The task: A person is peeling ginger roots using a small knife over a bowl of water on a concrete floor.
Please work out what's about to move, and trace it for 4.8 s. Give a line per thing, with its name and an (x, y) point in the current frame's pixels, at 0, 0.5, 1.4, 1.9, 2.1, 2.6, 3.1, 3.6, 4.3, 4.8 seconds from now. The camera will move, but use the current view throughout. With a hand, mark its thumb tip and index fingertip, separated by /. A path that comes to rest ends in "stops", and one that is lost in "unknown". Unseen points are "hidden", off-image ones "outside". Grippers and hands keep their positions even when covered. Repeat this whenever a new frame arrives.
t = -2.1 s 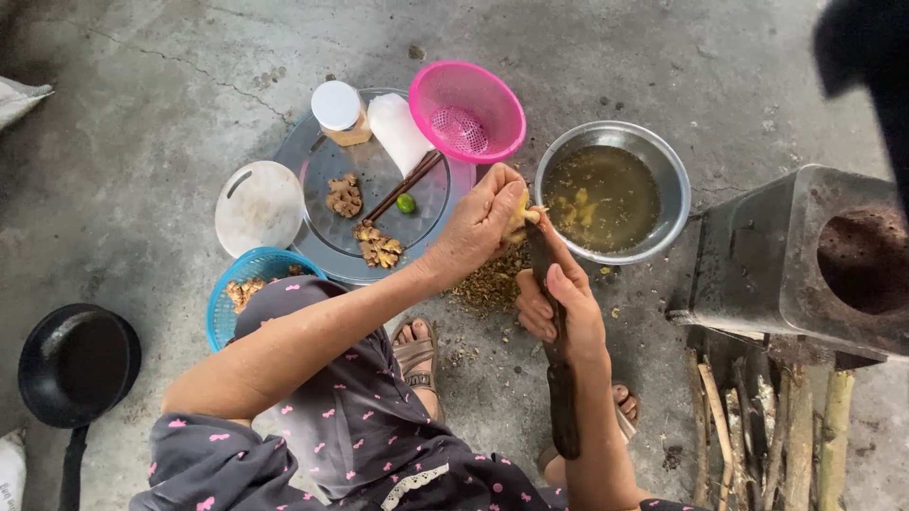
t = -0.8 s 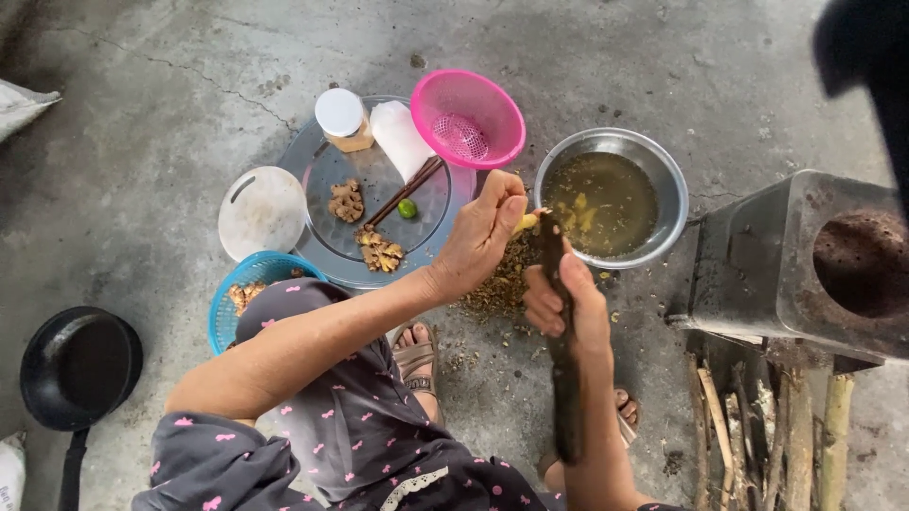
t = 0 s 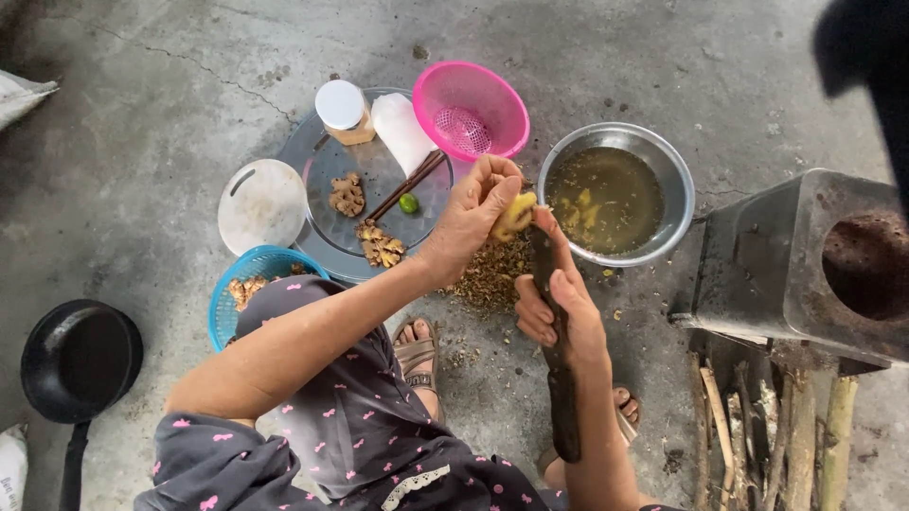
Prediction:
peeled yellow ginger piece: (514, 214) (531, 201) (527, 206) (524, 205) (520, 211) (514, 217) (512, 225) (529, 209) (531, 221) (518, 203)
dark-bladed knife: (555, 341) (551, 338) (561, 339) (565, 338) (561, 338) (530, 344) (551, 337) (557, 340) (543, 339) (582, 337)
left hand: (514, 175)/(519, 177) (524, 200)/(535, 174) (525, 206)/(528, 182) (520, 195)/(525, 176) (512, 189)/(534, 177) (511, 177)/(524, 194) (512, 190)/(527, 195) (522, 201)/(530, 190) (530, 230)/(530, 206) (514, 184)/(539, 172)
right hand: (564, 269)/(543, 212) (558, 265)/(550, 209) (576, 261)/(546, 214) (575, 258)/(544, 219) (571, 263)/(551, 211) (528, 283)/(544, 216) (553, 274)/(541, 224) (586, 261)/(560, 206) (556, 266)/(573, 210) (606, 262)/(585, 203)

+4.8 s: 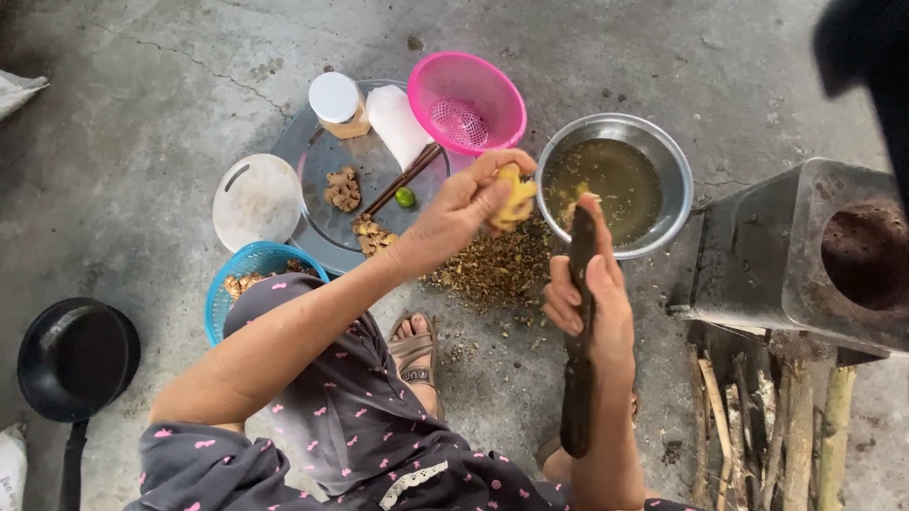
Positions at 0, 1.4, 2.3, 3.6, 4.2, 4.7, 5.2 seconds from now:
peeled yellow ginger piece: (514, 196) (512, 235) (530, 209) (539, 212) (529, 210) (529, 219) (530, 220)
dark-bladed knife: (579, 332) (560, 341) (569, 346) (555, 334) (578, 337) stops
left hand: (510, 176)/(536, 164) (517, 211)/(523, 231) (528, 215)/(542, 192) (541, 223)/(547, 198) (529, 213)/(536, 193) (519, 219)/(550, 201) (521, 208)/(555, 177)
right hand: (603, 255)/(583, 195) (549, 287)/(534, 230) (584, 268)/(557, 214) (561, 269)/(578, 218) (591, 263)/(577, 211) (581, 263)/(552, 221) (589, 262)/(549, 221)

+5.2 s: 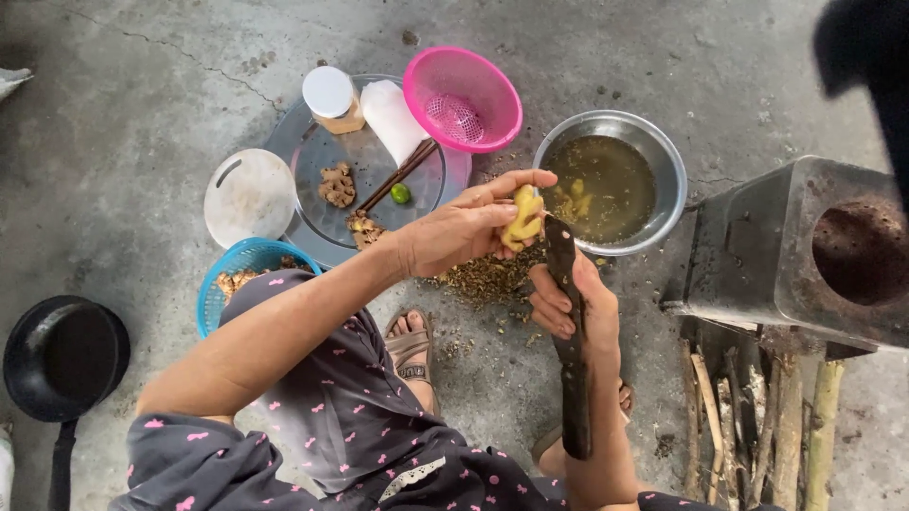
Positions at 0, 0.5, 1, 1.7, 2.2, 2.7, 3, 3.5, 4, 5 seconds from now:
peeled yellow ginger piece: (524, 217) (523, 222) (510, 223) (517, 255) (503, 244) (503, 245) (509, 245) (520, 219) (519, 216) (521, 226)
dark-bladed knife: (571, 336) (566, 336) (554, 338) (553, 338) (552, 344) (545, 347) (561, 344) (554, 335) (570, 337) (559, 345)
left hand: (516, 204)/(550, 174) (517, 204)/(556, 179) (503, 169)/(527, 231) (528, 198)/(517, 274) (523, 178)/(501, 248) (526, 182)/(498, 241) (520, 180)/(507, 248) (531, 237)/(537, 208) (527, 234)/(528, 200) (521, 242)/(528, 236)
right hand: (583, 259)/(543, 218) (580, 257)/(540, 214) (558, 260)/(531, 217) (557, 263)/(534, 224) (545, 274)/(528, 219) (536, 272)/(529, 221) (556, 270)/(538, 214) (564, 253)/(548, 205) (595, 261)/(558, 211) (549, 270)/(551, 209)

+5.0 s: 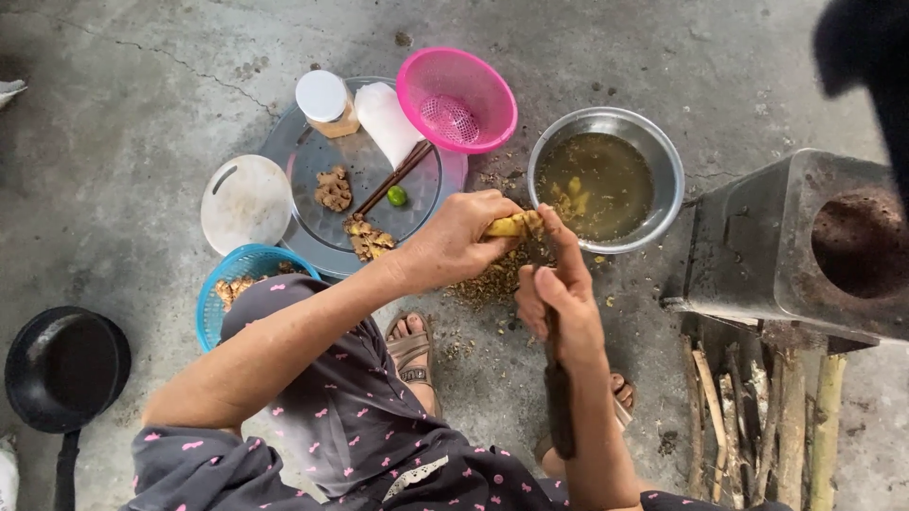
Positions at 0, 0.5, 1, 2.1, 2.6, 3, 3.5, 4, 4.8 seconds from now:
left hand: (514, 240)/(520, 234) (502, 232)/(506, 226) (497, 240)/(505, 238) (495, 234)/(504, 238) (488, 229)/(502, 228) (487, 224)/(507, 217) (491, 215)/(515, 201) (509, 239)/(519, 217) (510, 212)/(528, 215)
right hand: (542, 268)/(543, 206) (528, 272)/(543, 202) (543, 272)/(527, 215) (547, 259)/(527, 210) (560, 255)/(535, 211) (547, 256)/(532, 208) (541, 256)/(527, 207) (576, 256)/(543, 204) (551, 256)/(540, 203)

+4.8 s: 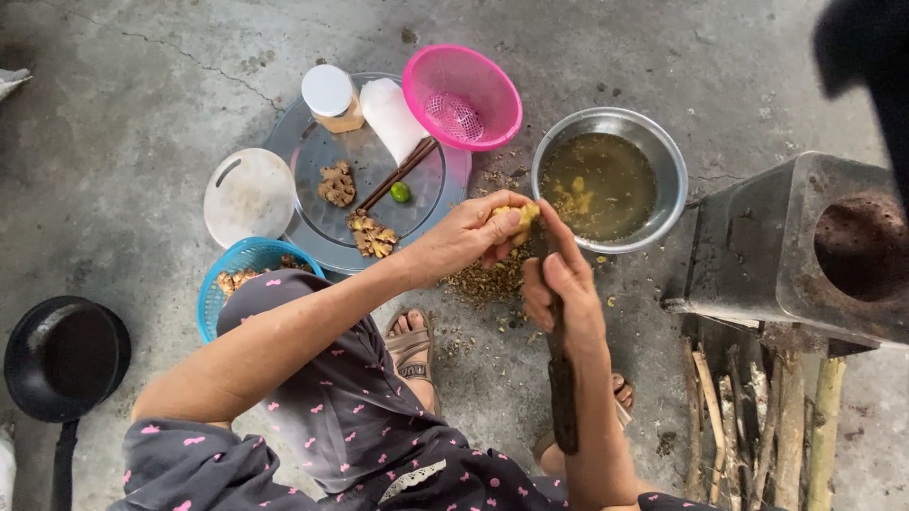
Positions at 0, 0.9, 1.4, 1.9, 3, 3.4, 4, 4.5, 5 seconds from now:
peeled yellow ginger piece: (517, 217) (510, 223) (509, 224) (512, 227) (520, 237) (524, 244) (515, 233) (517, 225) (506, 225)
dark-bladed knife: (555, 338) (539, 345) (545, 341) (545, 343) (534, 339) (532, 331) (545, 344) (560, 343) (558, 344)
left hand: (515, 211)/(534, 214) (509, 187)/(519, 204) (510, 187)/(513, 208) (508, 198)/(519, 205) (507, 206)/(530, 214) (515, 222)/(534, 224) (493, 193)/(525, 238) (500, 199)/(528, 233) (492, 185)/(518, 218)
right hand: (556, 255)/(545, 202) (546, 274)/(536, 205) (535, 272)/(533, 209) (536, 270)/(540, 211) (529, 276)/(542, 216) (543, 263)/(549, 223) (551, 274)/(535, 213) (576, 261)/(545, 210) (566, 267)/(545, 215)

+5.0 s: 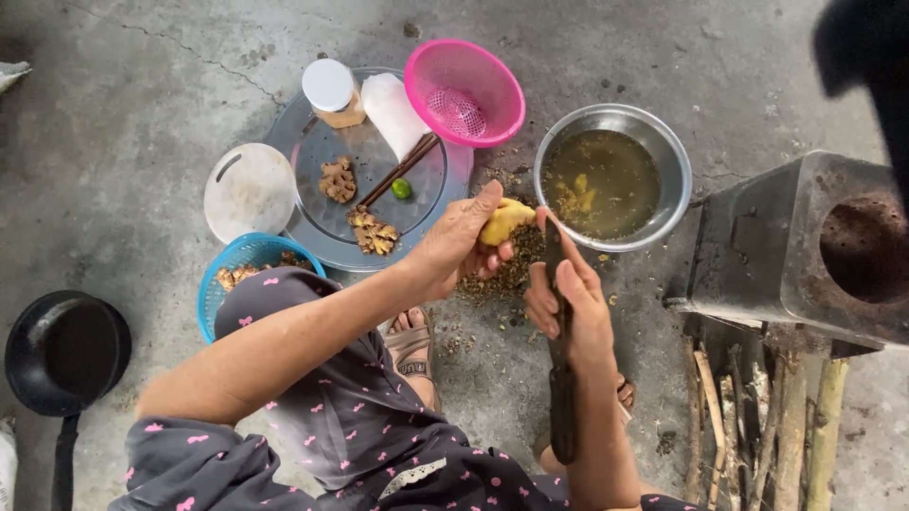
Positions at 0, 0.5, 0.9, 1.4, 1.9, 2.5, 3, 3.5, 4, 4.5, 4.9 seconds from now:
peeled yellow ginger piece: (506, 220) (504, 223) (505, 227) (514, 243) (507, 232) (509, 218) (518, 223) (521, 236) (517, 232) (509, 221) (521, 232)
dark-bladed knife: (558, 341) (551, 343) (566, 333) (541, 330) (547, 341) (552, 338) (553, 340) (554, 344) (543, 336) (566, 336) (555, 342)
left hand: (491, 179)/(519, 213) (493, 195)/(510, 205) (495, 201)/(513, 207) (516, 218)/(529, 223) (502, 205)/(522, 221) (515, 230)/(510, 199) (530, 242)/(538, 209) (532, 239)/(541, 227) (527, 234)/(536, 221) (531, 238)/(514, 220) (524, 231)/(521, 208)
right hand: (567, 263)/(545, 210) (544, 261)/(535, 206) (578, 251)/(546, 210) (540, 257)/(548, 212) (548, 267)/(535, 211) (553, 271)/(545, 211) (558, 281)/(554, 215) (566, 281)/(557, 212) (536, 285)/(554, 234) (594, 266)/(562, 213) (578, 273)/(546, 223)

